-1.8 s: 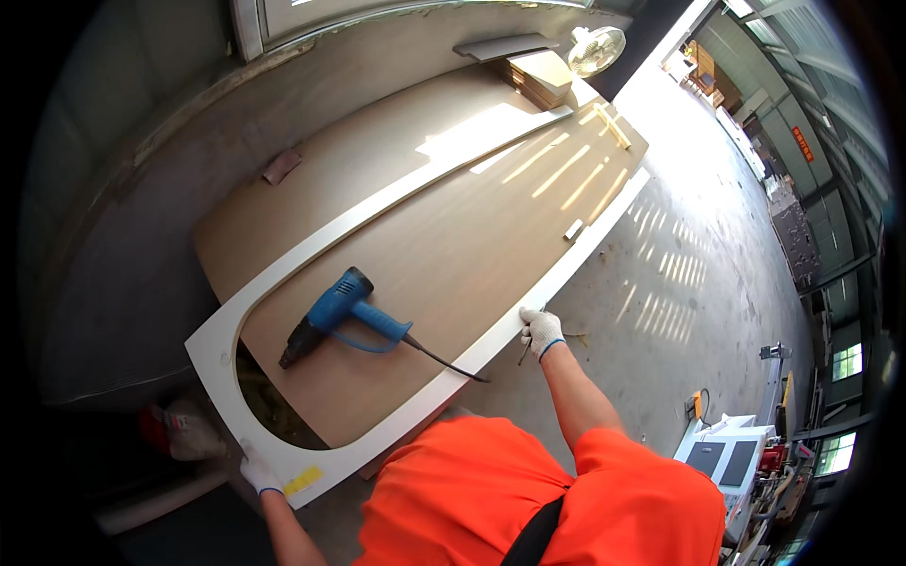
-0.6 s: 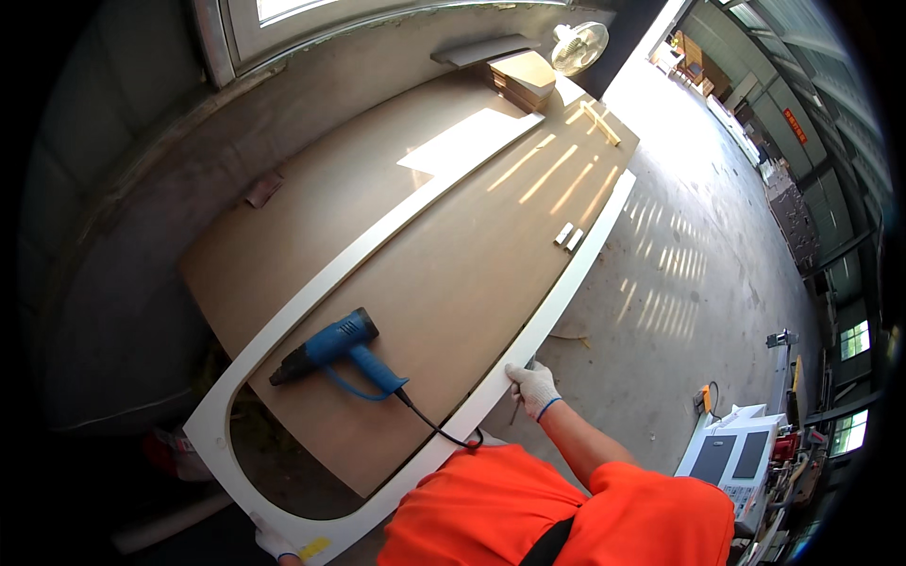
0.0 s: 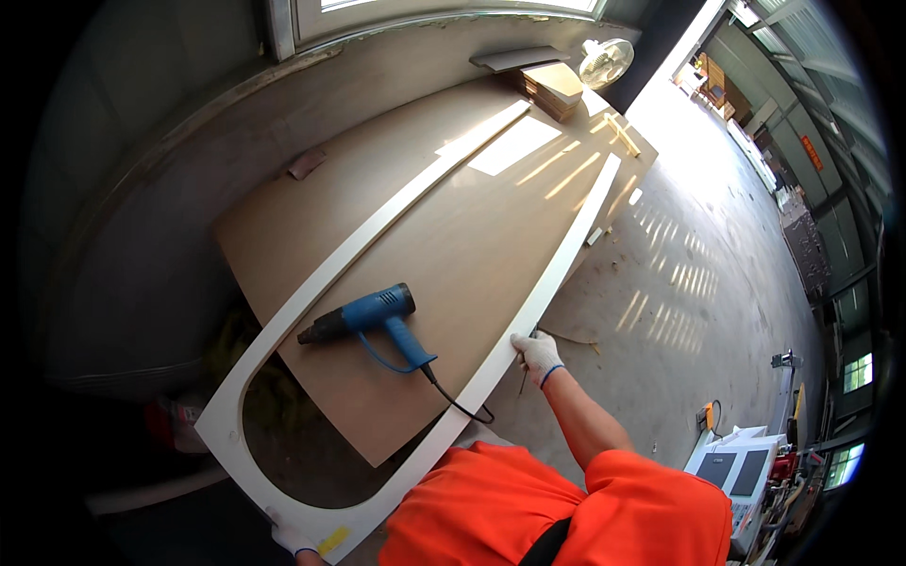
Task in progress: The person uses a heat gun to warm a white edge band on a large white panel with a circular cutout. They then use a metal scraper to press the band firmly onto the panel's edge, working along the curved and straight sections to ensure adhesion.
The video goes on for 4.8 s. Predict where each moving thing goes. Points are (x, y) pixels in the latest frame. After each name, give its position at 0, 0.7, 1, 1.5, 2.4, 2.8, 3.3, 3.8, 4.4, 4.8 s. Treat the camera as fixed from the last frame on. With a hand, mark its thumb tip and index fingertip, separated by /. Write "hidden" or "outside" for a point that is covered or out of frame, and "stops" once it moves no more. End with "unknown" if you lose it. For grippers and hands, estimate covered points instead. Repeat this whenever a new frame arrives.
white panel with arched cutout: (248, 477) (298, 473) (298, 471) (287, 452) stops
blue heat gun: (368, 313) (368, 313) (368, 313) (369, 320) (319, 376) (306, 387) (296, 380) stops
flat slotted metal scraper: (527, 369) (489, 273) (455, 272) (448, 293) stops
left hand: (265, 508)/(285, 507) (315, 498)/(332, 499) (316, 495)/(331, 500) (299, 474)/(319, 480) (278, 454)/(292, 456) (267, 448)/(279, 443) stops
right hand: (511, 334)/(517, 339) (486, 288)/(490, 273) (452, 283)/(460, 260) (426, 328)/(434, 298) (368, 377)/(373, 361) (348, 384)/(357, 367) (339, 378)/(346, 364) (344, 382)/(347, 367) stops

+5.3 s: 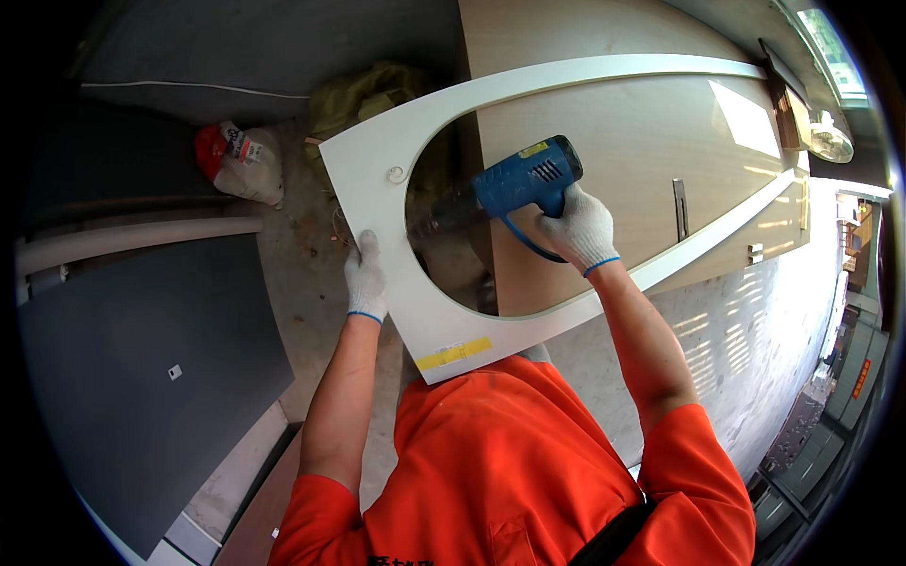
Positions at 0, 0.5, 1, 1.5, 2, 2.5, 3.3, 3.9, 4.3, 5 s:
blue heat gun: (511, 184) (509, 181) (506, 183) (509, 191) (508, 190) (508, 191) (511, 197) (508, 193) (517, 207) (508, 188)

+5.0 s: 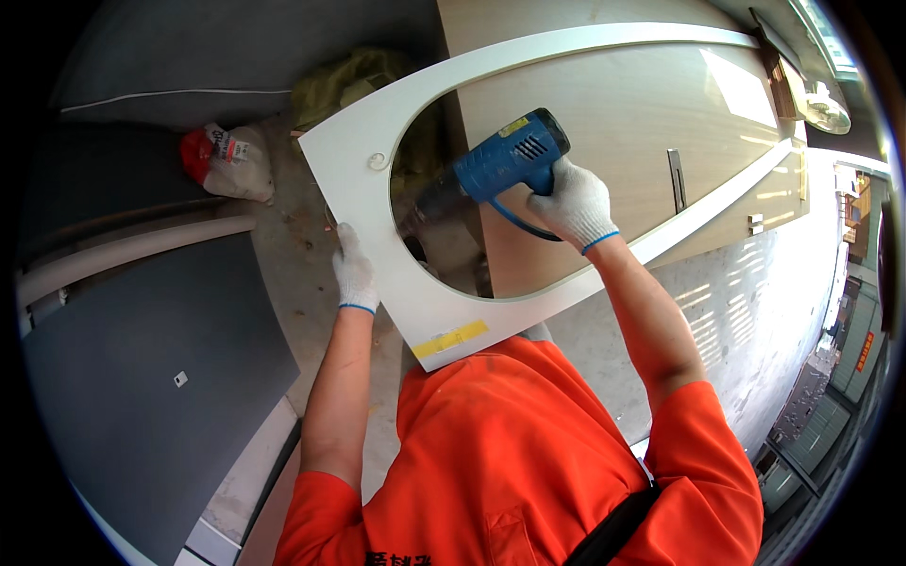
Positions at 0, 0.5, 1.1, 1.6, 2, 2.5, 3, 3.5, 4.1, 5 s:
blue heat gun: (494, 167) (500, 174) (499, 169) (503, 181) (550, 152) (595, 136) stops
left hand: (341, 223)/(361, 219) (341, 224)/(361, 220) (339, 225)/(361, 222) (338, 228)/(358, 221) (339, 227)/(358, 219) (367, 227)/(377, 223) (378, 231)/(388, 224) (374, 231)/(384, 224) (362, 229)/(397, 228) (351, 229)/(397, 222)
right hand: (541, 196)/(548, 178) (545, 192)/(553, 177) (535, 190)/(550, 175) (535, 198)/(549, 184) (574, 182)/(588, 178) (437, 296)/(449, 267) (399, 277)/(407, 234) (394, 274)/(405, 232) (492, 252)/(496, 231) (667, 164)/(674, 157)

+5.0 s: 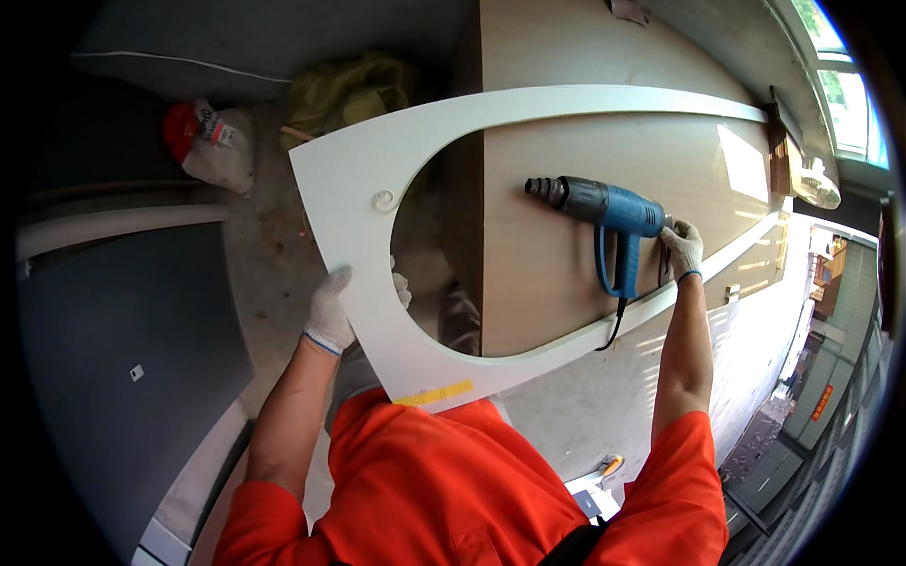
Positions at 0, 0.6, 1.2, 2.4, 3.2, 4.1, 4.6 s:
flat slotted metal scraper: (665, 252) (674, 226) (406, 279) (408, 275) (525, 288) (558, 278) (558, 278)
left hand: (342, 268)/(390, 262) (343, 265)/(386, 264) (356, 265)/(387, 260) (360, 268)/(389, 259) (342, 271)/(405, 248) stops
right hand: (661, 229)/(668, 223) (665, 207)/(656, 210) (414, 291)/(411, 270) (407, 284)/(409, 264) (520, 288)/(529, 265) (369, 334)/(405, 291) (366, 327)/(408, 287)

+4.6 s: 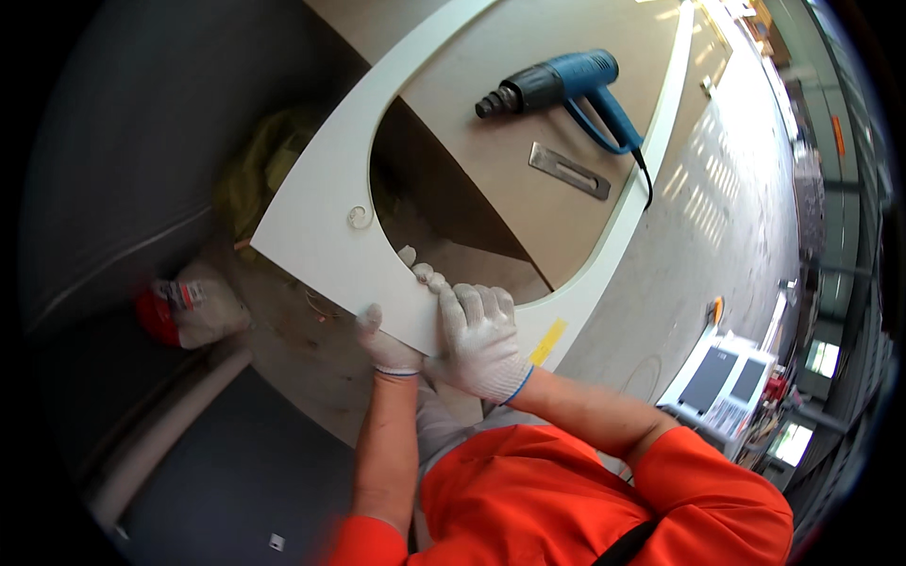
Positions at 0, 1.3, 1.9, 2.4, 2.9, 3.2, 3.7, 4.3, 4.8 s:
white panel with arched cutout: (381, 293) (386, 293) (399, 295) (395, 293) (389, 302) (393, 298) (394, 298) (387, 297) (384, 296)
left hand: (372, 312)/(413, 250) (356, 306)/(410, 249) (372, 324)/(437, 270) (372, 320)/(429, 271) (369, 326)/(429, 280) (364, 325)/(426, 280) (367, 325)/(425, 265) (358, 310)/(409, 251) (349, 309)/(399, 243)
right hand: (434, 349)/(443, 283) (453, 350)/(460, 299) (525, 518)/(559, 462) (508, 549)/(549, 478) (498, 556)/(521, 468) outside/(448, 480) (470, 368)/(484, 298) (438, 358)/(451, 306) (441, 357)/(451, 298)

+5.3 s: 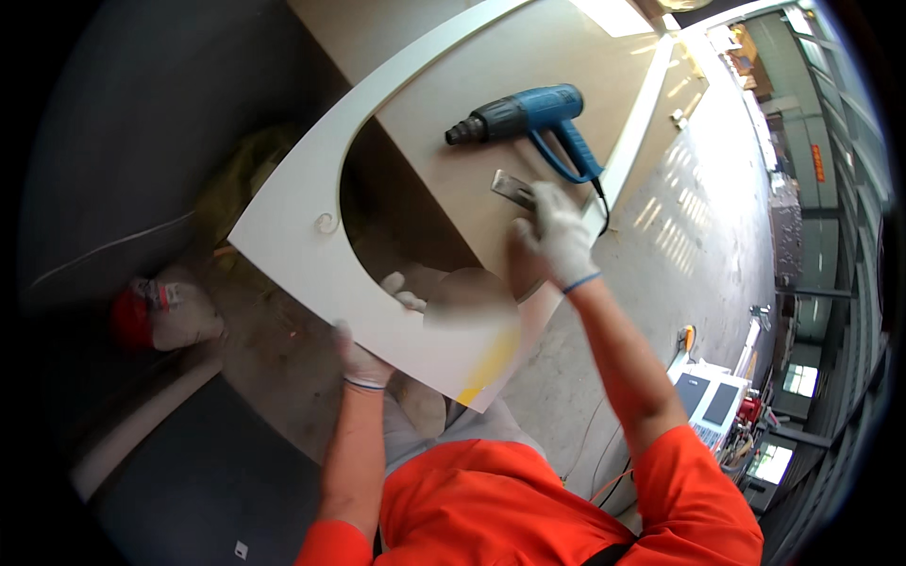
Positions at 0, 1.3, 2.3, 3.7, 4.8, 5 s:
white panel with arched cutout: (364, 303) (345, 312) (348, 319) (341, 323) stops
blue heat gun: (532, 112) (529, 111) (447, 188) (443, 185) (445, 184) (432, 184)
left hand: (332, 323)/(383, 271) (356, 350)/(386, 296) (374, 356)/(380, 335) stops
right hand: (516, 228)/(527, 201) (554, 149)/(562, 137) (478, 177)/(487, 148) (478, 164)/(478, 140) stops

